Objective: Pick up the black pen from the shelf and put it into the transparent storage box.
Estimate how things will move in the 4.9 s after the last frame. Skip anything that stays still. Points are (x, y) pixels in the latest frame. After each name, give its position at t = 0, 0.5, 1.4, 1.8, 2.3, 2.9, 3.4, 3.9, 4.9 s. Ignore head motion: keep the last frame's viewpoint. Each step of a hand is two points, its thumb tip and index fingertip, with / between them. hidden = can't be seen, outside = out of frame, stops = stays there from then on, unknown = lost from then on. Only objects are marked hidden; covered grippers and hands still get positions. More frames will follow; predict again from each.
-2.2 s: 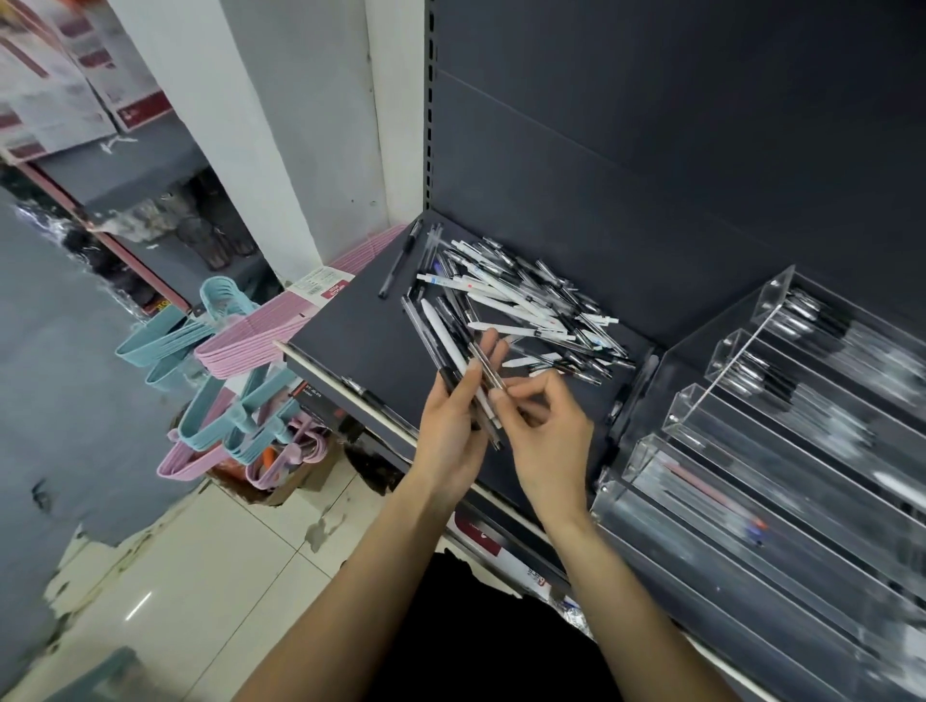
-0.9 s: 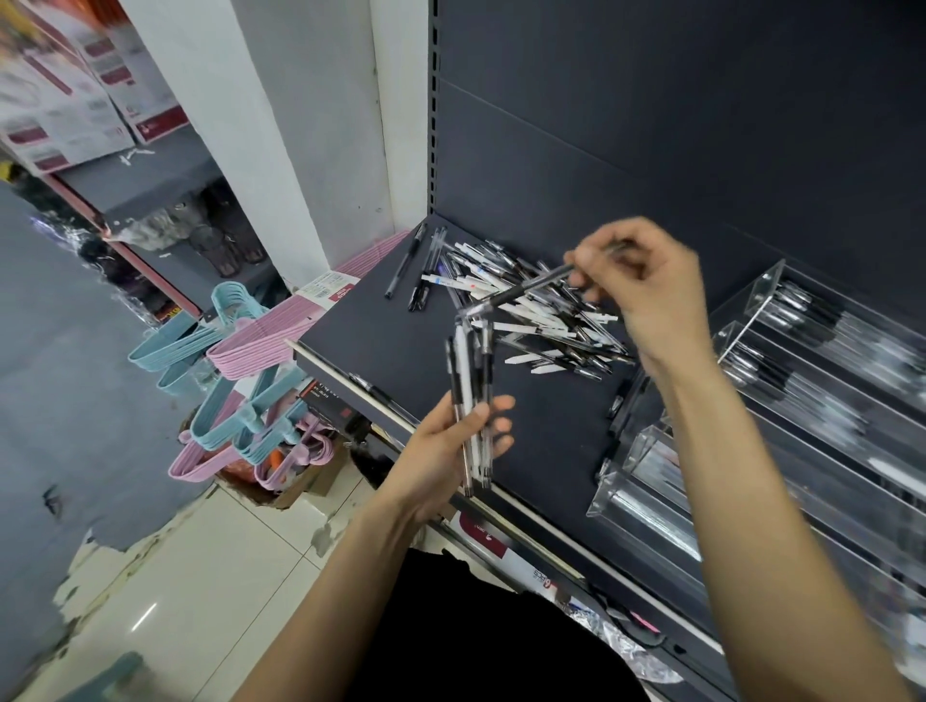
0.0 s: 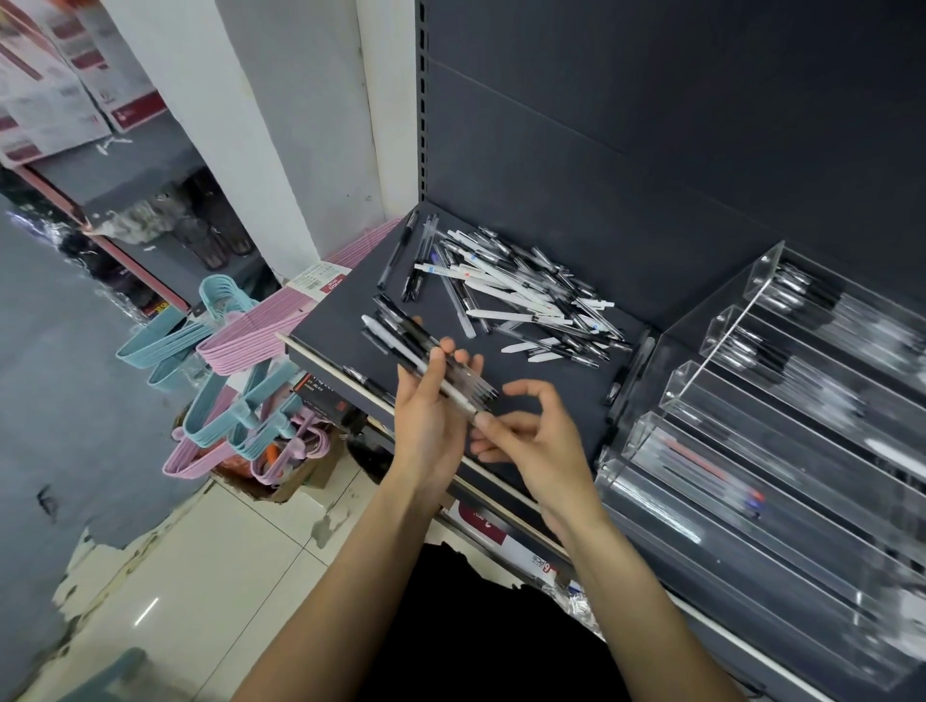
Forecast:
bunch of black pens: (430, 356) (389, 349) (689, 470) (755, 525) (692, 486) (701, 480) (728, 483) (697, 479) (710, 471)
white pen: (420, 365) (378, 371) (659, 483) (716, 548) (658, 499) (668, 495) (691, 493) (667, 487) (670, 469)
black pen: hidden (509, 347) (739, 476) (818, 545) (790, 442) (781, 447) (781, 447) hidden hidden
black pen: hidden hidden hidden hidden hidden hidden (777, 421) (723, 416) (783, 431)
left hand: (438, 349)/(442, 342) (399, 348)/(401, 324) (732, 503)/(734, 516) (823, 572)/(775, 571) (723, 498)/(729, 509) (742, 496)/(735, 492) (775, 495)/(776, 490) (740, 486)/(728, 461) (739, 463)/(705, 438)
right hand: (477, 419)/(496, 392) (559, 398)/(557, 387) (771, 524)/(774, 518) (843, 589)/(854, 590) (839, 466)/(825, 447) (833, 463)/(807, 447) (836, 475)/(827, 456) (784, 443)/(771, 430) (805, 468)/(798, 458)

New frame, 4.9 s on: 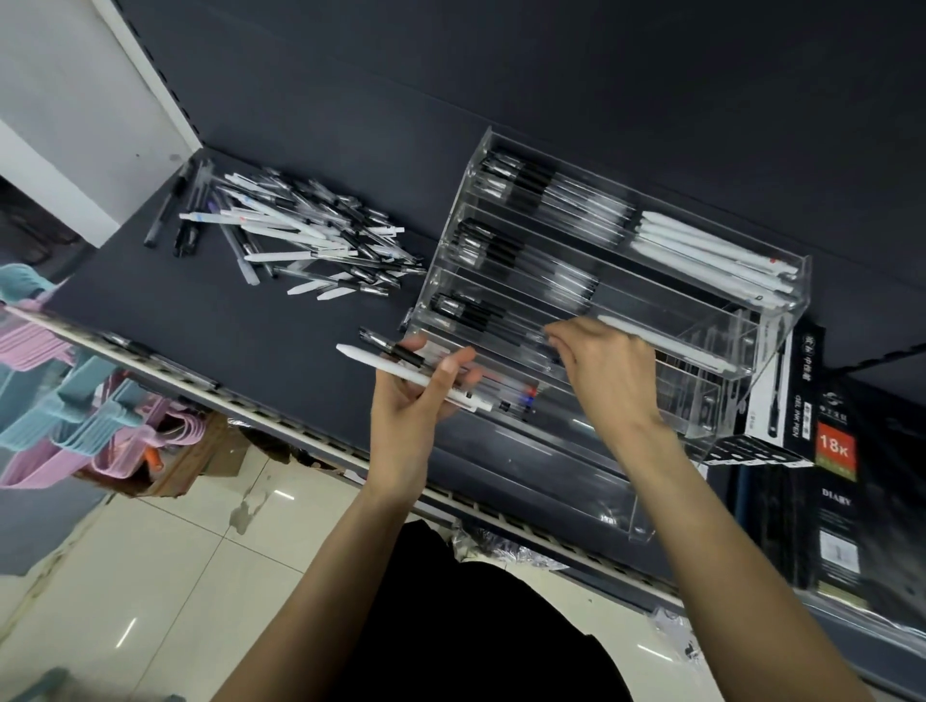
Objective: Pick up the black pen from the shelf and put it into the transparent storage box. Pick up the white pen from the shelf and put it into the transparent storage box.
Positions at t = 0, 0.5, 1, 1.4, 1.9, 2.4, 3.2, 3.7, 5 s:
bunch of black pens: (431, 369) (422, 365) (502, 327) hidden hidden hidden hidden hidden hidden
white pen: (414, 376) (410, 376) (440, 380) (431, 397) (475, 353) (703, 300) (650, 318) stops
left hand: (449, 356)/(432, 339) (447, 356)/(439, 336) (483, 374)/(465, 343) (444, 372)/(424, 350) (478, 343)/(488, 342) (592, 316)/(593, 279) (535, 296)/(544, 274) (177, 262)/(177, 231) (247, 222)/(251, 219)
right hand: (568, 357)/(555, 348) (528, 345)/(522, 339) (567, 348)/(565, 338) (539, 335)/(550, 335) (509, 396)/(512, 379) (778, 352)/(776, 339) (717, 305)/(699, 288) (317, 318)/(304, 297) (331, 227)/(350, 237)

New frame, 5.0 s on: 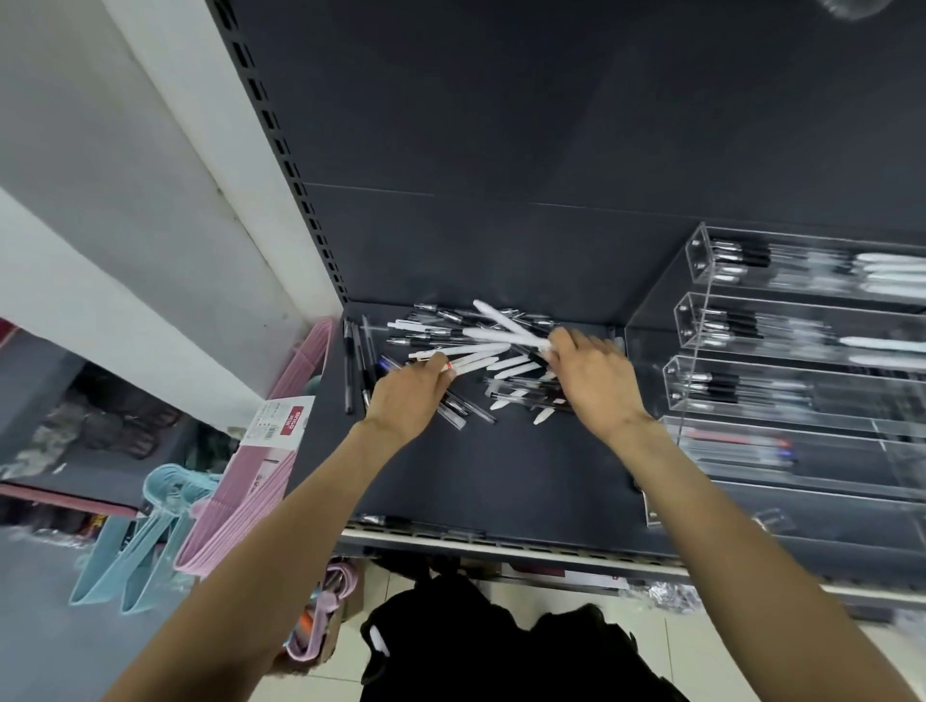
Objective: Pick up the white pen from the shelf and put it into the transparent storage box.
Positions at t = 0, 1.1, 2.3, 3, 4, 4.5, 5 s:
bunch of white pens: (503, 333) (509, 346) (492, 452) (421, 448) (737, 449) (766, 498) (714, 513)
black pen: hidden hidden (512, 404) (449, 419) (755, 419) (914, 377) (745, 386)
left hand: (450, 363)/(438, 358) (496, 417)/(497, 390) (476, 413)/(499, 399) (408, 418)/(417, 393) (766, 426)/(781, 399) (763, 463)/(759, 443) (709, 477)/(706, 454)
right hand: (550, 346)/(562, 350) (492, 378)/(492, 391) (486, 320)/(483, 344) (487, 432)/(483, 426) (808, 458)/(806, 444) outside (784, 388)/(784, 383)

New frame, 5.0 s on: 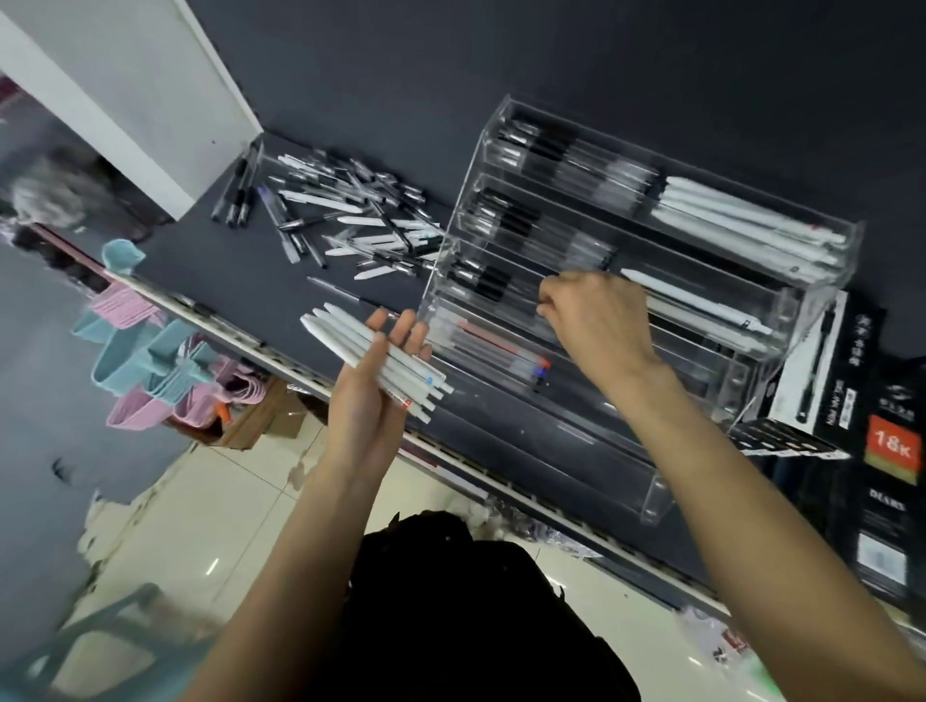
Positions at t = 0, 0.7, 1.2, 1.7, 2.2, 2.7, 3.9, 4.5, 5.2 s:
bunch of white pens: (376, 360) (515, 349) (547, 345) (551, 342) (584, 342) (530, 352) (543, 359) (545, 363) (530, 365)
white pen: hidden (529, 324) (680, 279) (680, 291) (680, 276) hidden hidden hidden hidden
white pen: hidden hidden hidden hidden (635, 276) (679, 271) (674, 276) (674, 276) hidden
left hand: (390, 333)/(393, 311) (545, 333)/(566, 298) (574, 324)/(591, 295) (567, 307)/(590, 284) (604, 306)/(625, 269) (553, 316)/(580, 304) (568, 323)/(596, 311) (572, 327)/(599, 316) (556, 330)/(582, 320)
right hand: (538, 299)/(549, 297) (566, 364)/(567, 355) (750, 334)/(742, 321) (757, 299)/(722, 286) (680, 324)/(678, 301) (773, 328)/(746, 315) (797, 311)/(741, 279) (748, 277)/(677, 254) (680, 257)/(628, 235)

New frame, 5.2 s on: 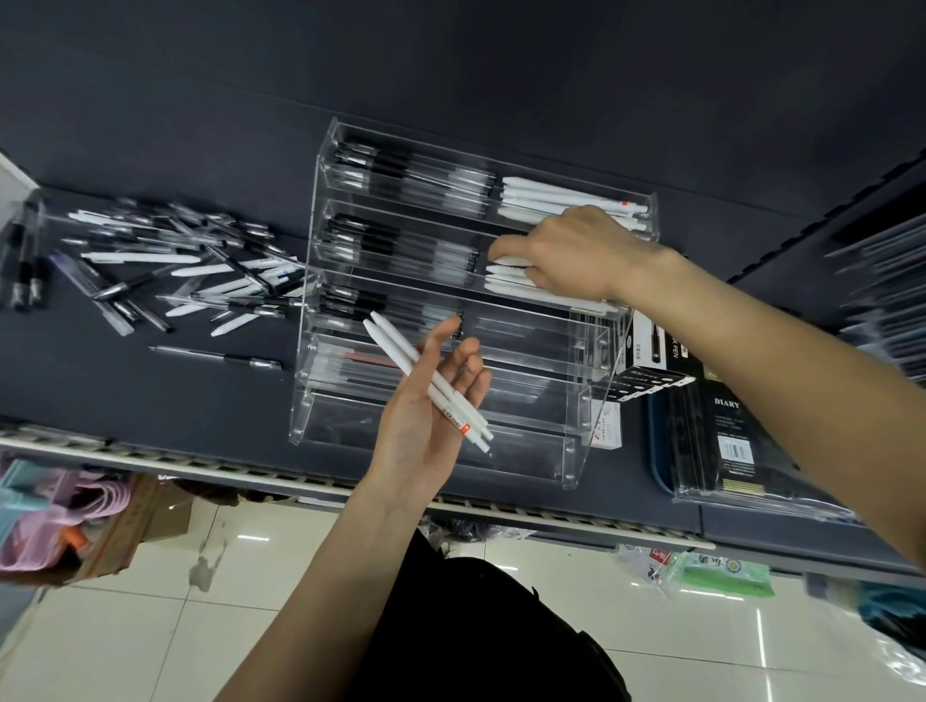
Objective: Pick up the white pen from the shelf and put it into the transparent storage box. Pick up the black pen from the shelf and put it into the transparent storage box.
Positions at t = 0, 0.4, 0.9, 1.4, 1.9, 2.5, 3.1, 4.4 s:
bunch of white pens: (428, 379) (444, 358) (510, 350) (456, 348) (447, 359) (463, 355) (548, 267) hidden
white pen: hidden hidden (506, 332) (537, 264) (535, 258) (542, 261) hidden hidden
left hand: (443, 339)/(465, 324) (455, 312)/(485, 296) (527, 314)/(550, 293) (468, 305)/(495, 286) (462, 316)/(492, 305) (474, 306)/(511, 306) (474, 293)/(468, 264) (4, 326)/outside
right hand: (532, 247)/(483, 236) (553, 313)/(550, 291) (547, 375)/(537, 359) (606, 282)/(599, 270) (621, 295)/(609, 275) (561, 309)/(566, 293) (589, 277)/(589, 274) (217, 362)/(215, 327)

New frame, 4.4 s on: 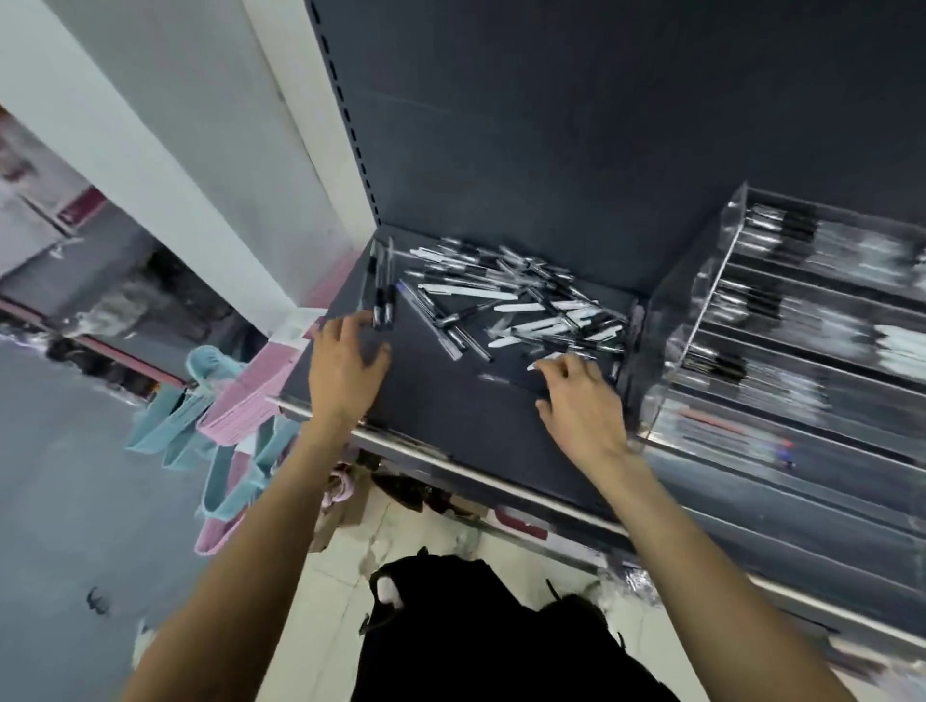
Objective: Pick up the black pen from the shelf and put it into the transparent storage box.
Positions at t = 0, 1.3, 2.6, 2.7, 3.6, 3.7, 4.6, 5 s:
bunch of black pens: (378, 281) (425, 348) (390, 409) (418, 397) (733, 473) (744, 470) (742, 439) (724, 424)
black pen: hidden hidden (420, 336) (426, 350) (742, 453) (827, 403) (804, 379) hidden
black pen: hidden hidden hidden hidden hidden hidden (730, 428) (787, 374)
left hand: (381, 344)/(365, 317) (423, 382)/(444, 383) (400, 380)/(427, 352) (425, 367)/(448, 337) (716, 463)/(738, 486) (727, 460)/(759, 481) (747, 430)/(754, 426) (737, 421)/(734, 398)
right hand: (543, 396)/(538, 363) (431, 363)/(439, 340) (490, 355)/(487, 343) (486, 382)/(487, 370) (814, 488)/(818, 482) (903, 464)/(909, 458) (828, 434)/(810, 415) (866, 396)/(858, 387)

